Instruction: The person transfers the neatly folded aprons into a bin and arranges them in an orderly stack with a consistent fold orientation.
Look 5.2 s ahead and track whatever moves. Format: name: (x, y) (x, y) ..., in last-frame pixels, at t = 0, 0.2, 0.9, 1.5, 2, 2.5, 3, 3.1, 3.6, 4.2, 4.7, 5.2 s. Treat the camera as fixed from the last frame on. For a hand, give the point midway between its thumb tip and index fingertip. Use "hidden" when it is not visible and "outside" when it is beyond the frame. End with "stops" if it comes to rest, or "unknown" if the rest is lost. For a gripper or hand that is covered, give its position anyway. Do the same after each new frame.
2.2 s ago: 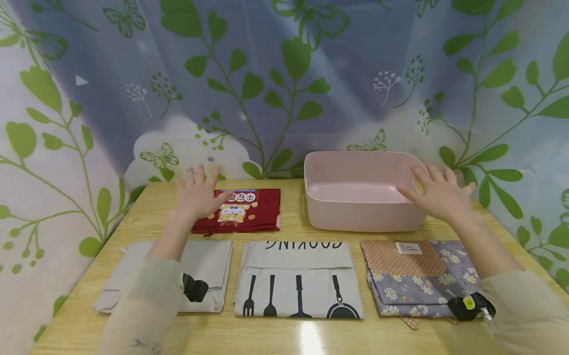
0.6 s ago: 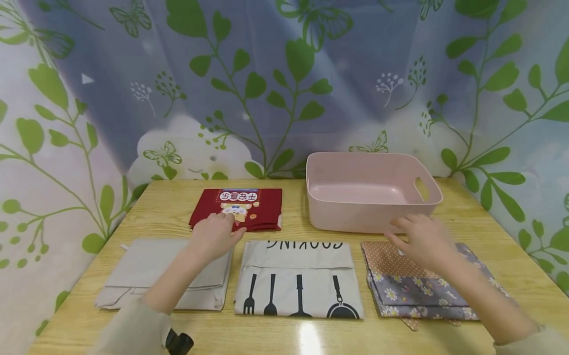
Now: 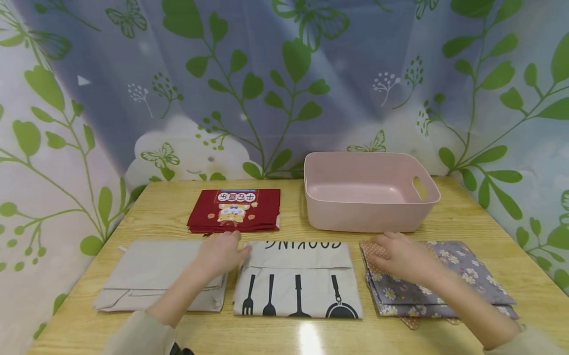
left hand: (248, 242) (251, 249) (254, 256) (257, 257) (258, 257) (261, 254) (257, 245) (255, 243) (252, 243) (252, 244) (248, 243) (250, 249)
right hand: (365, 244) (359, 251) (351, 264) (344, 262) stops

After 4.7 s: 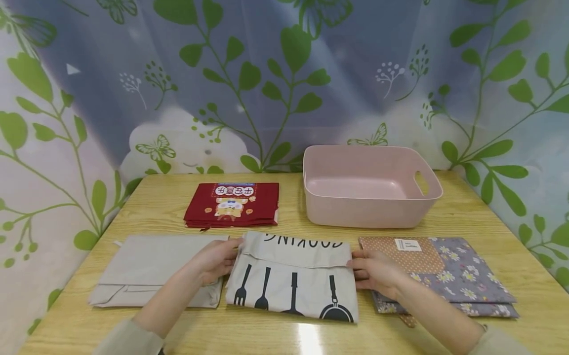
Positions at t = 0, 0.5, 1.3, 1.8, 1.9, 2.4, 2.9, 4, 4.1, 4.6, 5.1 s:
white COOKING apron with utensil print: (293, 275) (294, 274) (296, 271) (295, 268) (295, 267) (299, 263) (301, 259) (318, 233) (321, 231) (331, 221) (342, 211)
left hand: (246, 239) (247, 245) (248, 245) (246, 241) (246, 240) (248, 237) (249, 231) (263, 209) (265, 206) (274, 196) (283, 189)
right hand: (345, 255) (343, 254) (347, 252) (347, 249) (347, 249) (351, 247) (355, 241) (376, 217) (379, 215) (387, 207) (396, 196)

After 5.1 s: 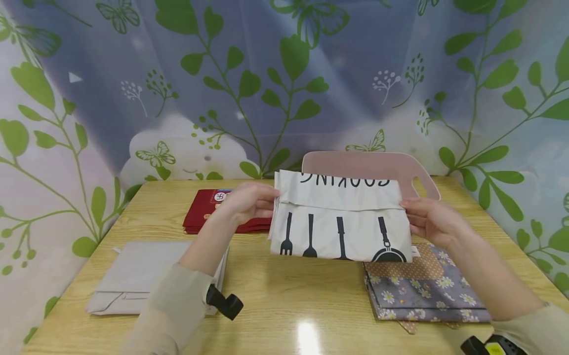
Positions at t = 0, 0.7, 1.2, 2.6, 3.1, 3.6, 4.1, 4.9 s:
white COOKING apron with utensil print: (340, 216) (350, 201) (353, 193) (369, 172) (370, 171) (370, 174) (369, 178) (359, 195)
left hand: (282, 194) (293, 181) (296, 173) (311, 156) (314, 155) (316, 158) (316, 161) (323, 166)
right hand: (394, 201) (400, 184) (400, 177) (410, 153) (411, 153) (409, 156) stops

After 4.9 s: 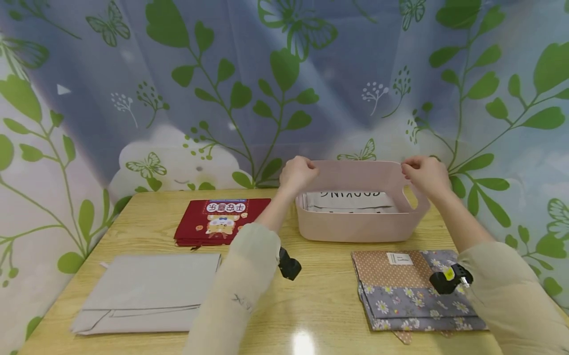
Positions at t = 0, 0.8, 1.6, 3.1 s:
left hand: (315, 175) (318, 193) (325, 218) (369, 270)
right hand: (396, 165) (398, 184) (411, 209) (460, 256)

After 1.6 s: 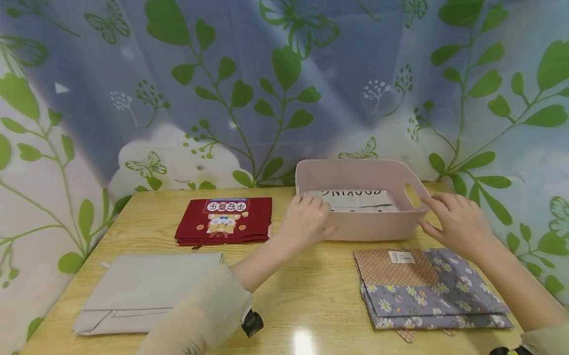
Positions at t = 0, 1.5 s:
left hand: (327, 217) (371, 269)
right hand: (414, 208) (462, 254)

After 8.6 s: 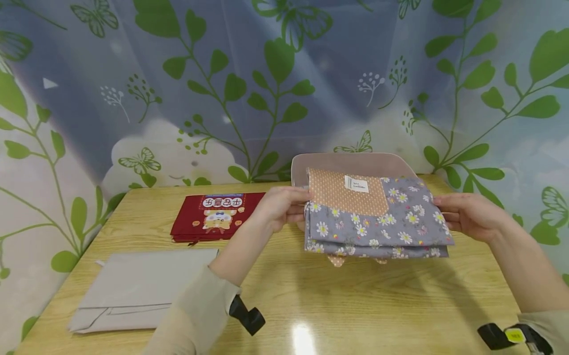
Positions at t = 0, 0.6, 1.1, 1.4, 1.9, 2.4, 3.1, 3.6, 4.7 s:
purple floral apron: (376, 214) (370, 202) (366, 189) (362, 183) (358, 175) (359, 173) (346, 194) stops
left hand: (313, 195) (309, 182) (307, 173) (305, 167) (304, 161) (306, 160) (303, 165) (304, 165) (275, 189)

